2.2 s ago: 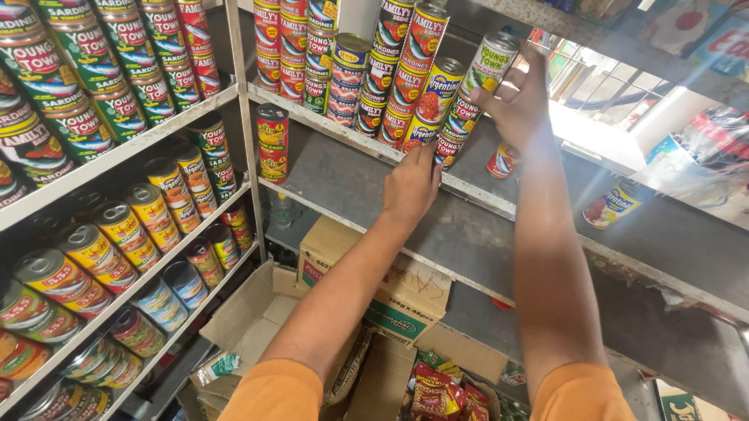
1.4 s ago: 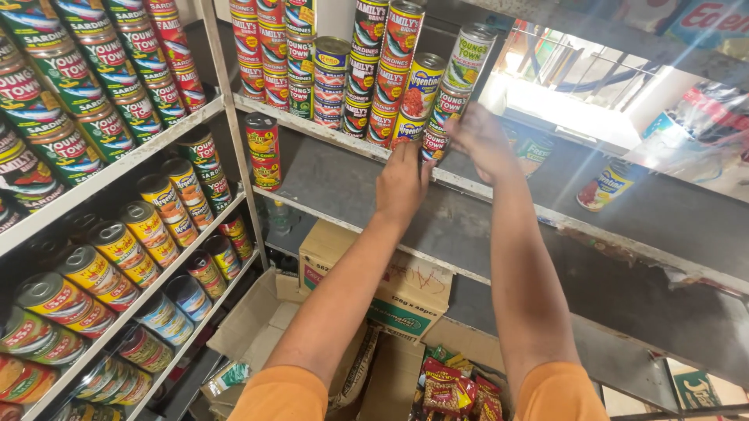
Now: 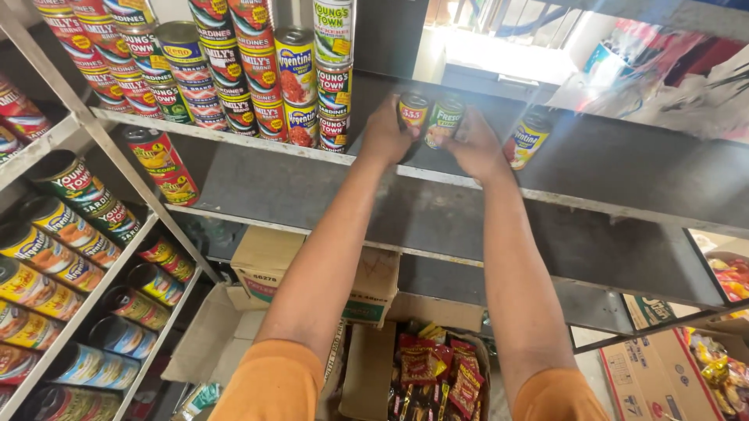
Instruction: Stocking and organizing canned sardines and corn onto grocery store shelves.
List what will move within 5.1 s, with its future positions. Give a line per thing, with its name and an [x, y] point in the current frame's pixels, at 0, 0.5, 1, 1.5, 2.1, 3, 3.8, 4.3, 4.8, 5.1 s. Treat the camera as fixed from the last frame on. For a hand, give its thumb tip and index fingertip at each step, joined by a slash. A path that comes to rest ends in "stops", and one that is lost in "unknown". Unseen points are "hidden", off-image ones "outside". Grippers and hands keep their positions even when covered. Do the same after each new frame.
left hand: [419, 131]/[404, 96] [420, 135]/[408, 105] [410, 138]/[379, 94] [353, 224]/[335, 196] outside outside outside outside outside outside
right hand: [435, 139]/[445, 116] [436, 145]/[443, 118] [438, 139]/[466, 104] [378, 195]/[382, 186] outside outside outside outside outside outside

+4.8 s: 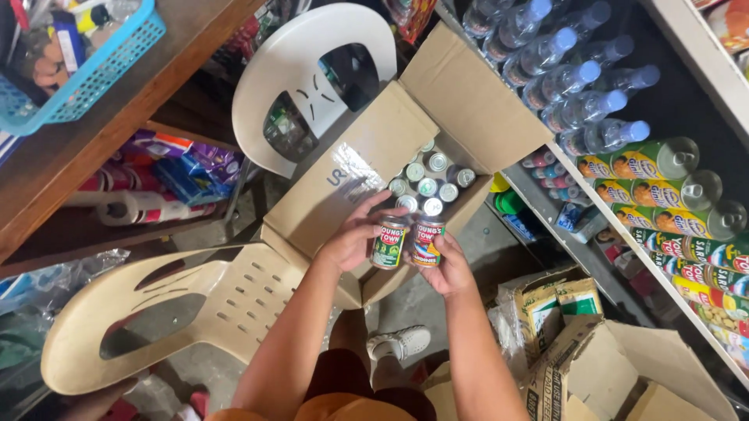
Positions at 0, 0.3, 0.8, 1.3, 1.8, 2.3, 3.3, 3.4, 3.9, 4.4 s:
green Young's Town sardine can: [390, 242] [382, 234] [400, 234] [440, 253] outside outside outside outside outside outside
red Young's Town sardine can: [427, 243] [427, 240] [435, 242] [482, 266] outside outside outside outside outside outside
left hand: [380, 230]/[391, 194] [370, 217]/[389, 195] [396, 233]/[398, 209] [422, 238]/[446, 219] [683, 383]/[713, 359] outside outside outside outside outside
right hand: [440, 234]/[419, 218] [444, 232]/[420, 221] [456, 228]/[422, 216] [511, 257]/[480, 234] outside outside outside outside outside unknown

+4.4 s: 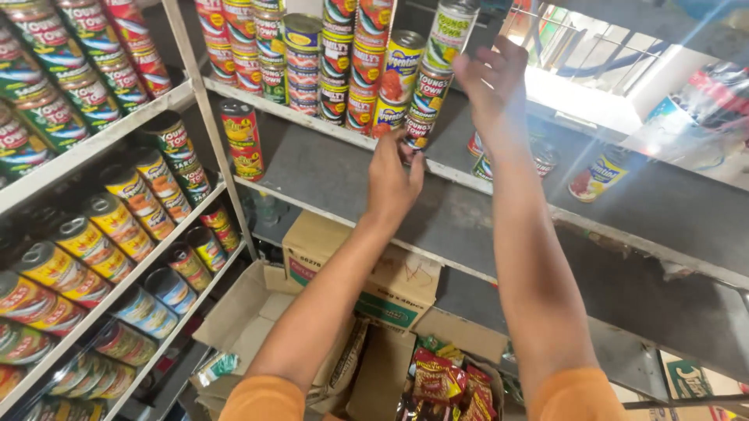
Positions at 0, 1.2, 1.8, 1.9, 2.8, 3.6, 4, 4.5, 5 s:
white and light-green Young's Town can: [449, 37] [497, 57] [462, 85] [461, 85] [453, 88] [453, 88] [450, 80] [444, 90] [436, 101]
green Young's Town sardine can: [431, 90] [468, 112] hidden hidden [437, 131] [437, 131] [434, 119] [416, 120] [437, 103]
red Young's Town sardine can: [417, 130] [418, 117] [436, 108] [468, 90] [550, 122] stops
left hand: [418, 152]/[402, 128] [419, 155]/[422, 107] [448, 129]/[426, 87] [474, 120]/[457, 59] [565, 121]/[559, 82] [509, 135]/[509, 107] [441, 143]/[415, 97] [424, 135]/[403, 95] [449, 122]/[428, 75]
right hand: [461, 62]/[499, 38] [464, 87]/[486, 80] [428, 123]/[438, 105] [436, 118]/[437, 100] [542, 143]/[558, 116] [554, 149]/[587, 132] [442, 81]/[489, 44] [435, 95]/[458, 76] [501, 125]/[502, 112]

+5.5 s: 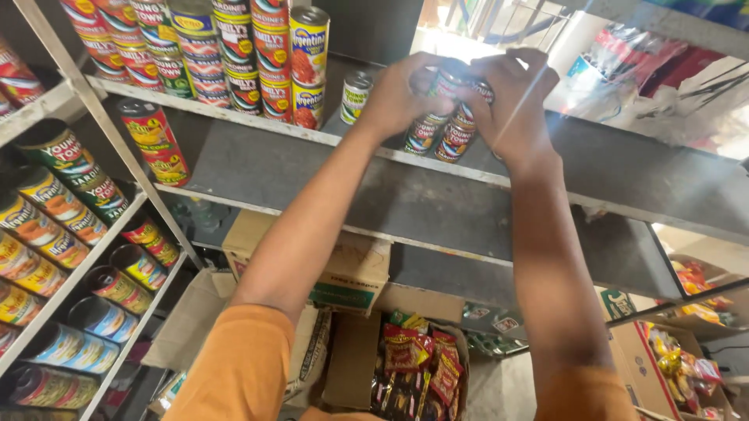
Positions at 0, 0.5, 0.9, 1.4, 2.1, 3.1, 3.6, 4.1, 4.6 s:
white and light-green Young's Town can: [356, 98] [356, 98] [356, 98] [356, 98] [356, 98] [356, 98] [357, 81] [379, 120] [309, 176]
green Young's Town sardine can: [446, 90] [439, 91] [444, 81] [439, 85] [437, 81] stops
left hand: [450, 110]/[445, 65] [434, 128]/[432, 81] [434, 132]/[426, 96] [432, 124]/[427, 100] [430, 120]/[424, 97] [423, 123]/[406, 96] [362, 115]/[364, 69] [377, 129]/[365, 82] [289, 159]/[294, 136]
right hand: [462, 93]/[471, 72] [460, 94]/[461, 70] [493, 82]/[518, 53] [462, 127]/[464, 110] [466, 124]/[468, 111] [467, 130]/[481, 109] [484, 152]/[502, 139] [415, 163]/[430, 139] [337, 159]/[312, 150]

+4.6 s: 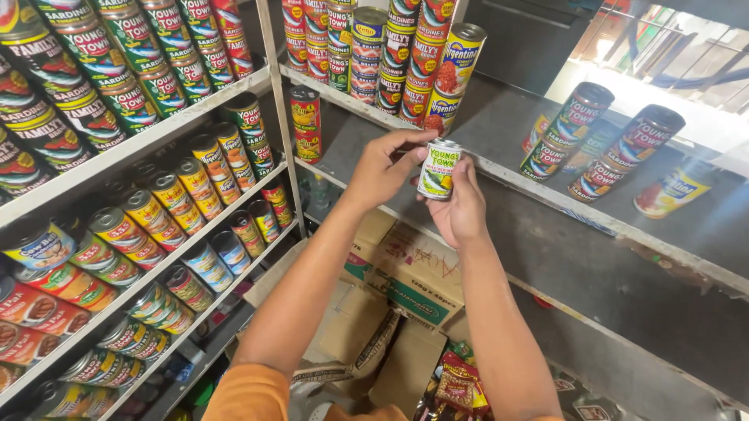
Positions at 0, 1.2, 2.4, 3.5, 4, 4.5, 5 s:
white and light-green Young's Town can: [439, 170] [421, 133] [428, 109] [443, 117] [457, 120] [504, 85] [487, 97]
stack of two yellow Argentina cans: [452, 82] [452, 82] [460, 75] [480, 70] [477, 66] [474, 63] [482, 59]
left hand: [423, 153]/[433, 135] [436, 129]/[421, 113] [437, 109]/[418, 92] [451, 113]/[438, 105] [465, 121]/[449, 107] [518, 92]/[479, 53] [501, 104]/[472, 75]
right hand: [465, 162]/[443, 151] [527, 69]/[504, 73] [527, 13]/[479, 18] [461, 86]/[475, 63] [464, 83]/[481, 64] [465, 81]/[474, 60] [469, 67]/[477, 63]

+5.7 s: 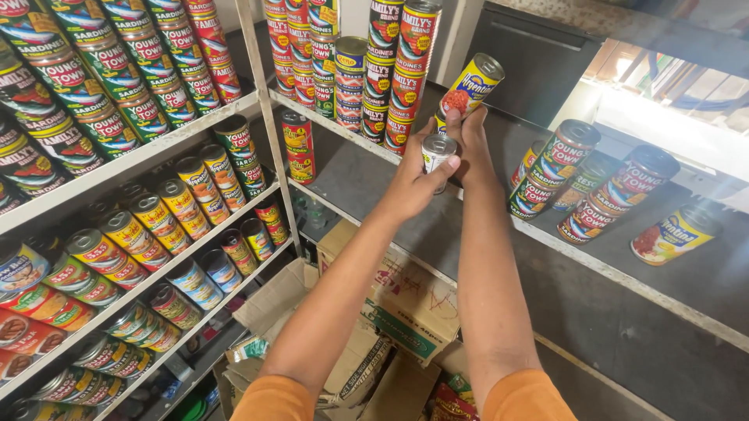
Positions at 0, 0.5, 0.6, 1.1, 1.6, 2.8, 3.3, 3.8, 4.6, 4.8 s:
white and light-green Young's Town can: [439, 158] [438, 160] [441, 160] [444, 160] [448, 160] [353, 149] [386, 158] [430, 171] [375, 152] [349, 135]
stack of red-orange Family's sardine cans: [410, 80] [410, 80] [410, 80] [410, 80] [410, 80] [410, 75] [436, 87] [482, 101] [489, 104] [489, 104]
left hand: [454, 158]/[432, 127] [453, 162]/[433, 131] [457, 161]/[437, 127] [459, 163]/[444, 134] [464, 161]/[449, 133] [364, 145]/[355, 133] [399, 156]/[390, 140] [444, 169]/[433, 160] [388, 146]/[379, 126] [362, 126]/[355, 115]
right hand: [451, 108]/[464, 105] [445, 111]/[460, 107] [446, 111]/[458, 110] [449, 108]/[463, 96] [442, 117]/[466, 100] [383, 126]/[400, 108] [405, 131]/[424, 119] [441, 144]/[463, 133] [435, 167]/[477, 156] [377, 131]/[414, 107]

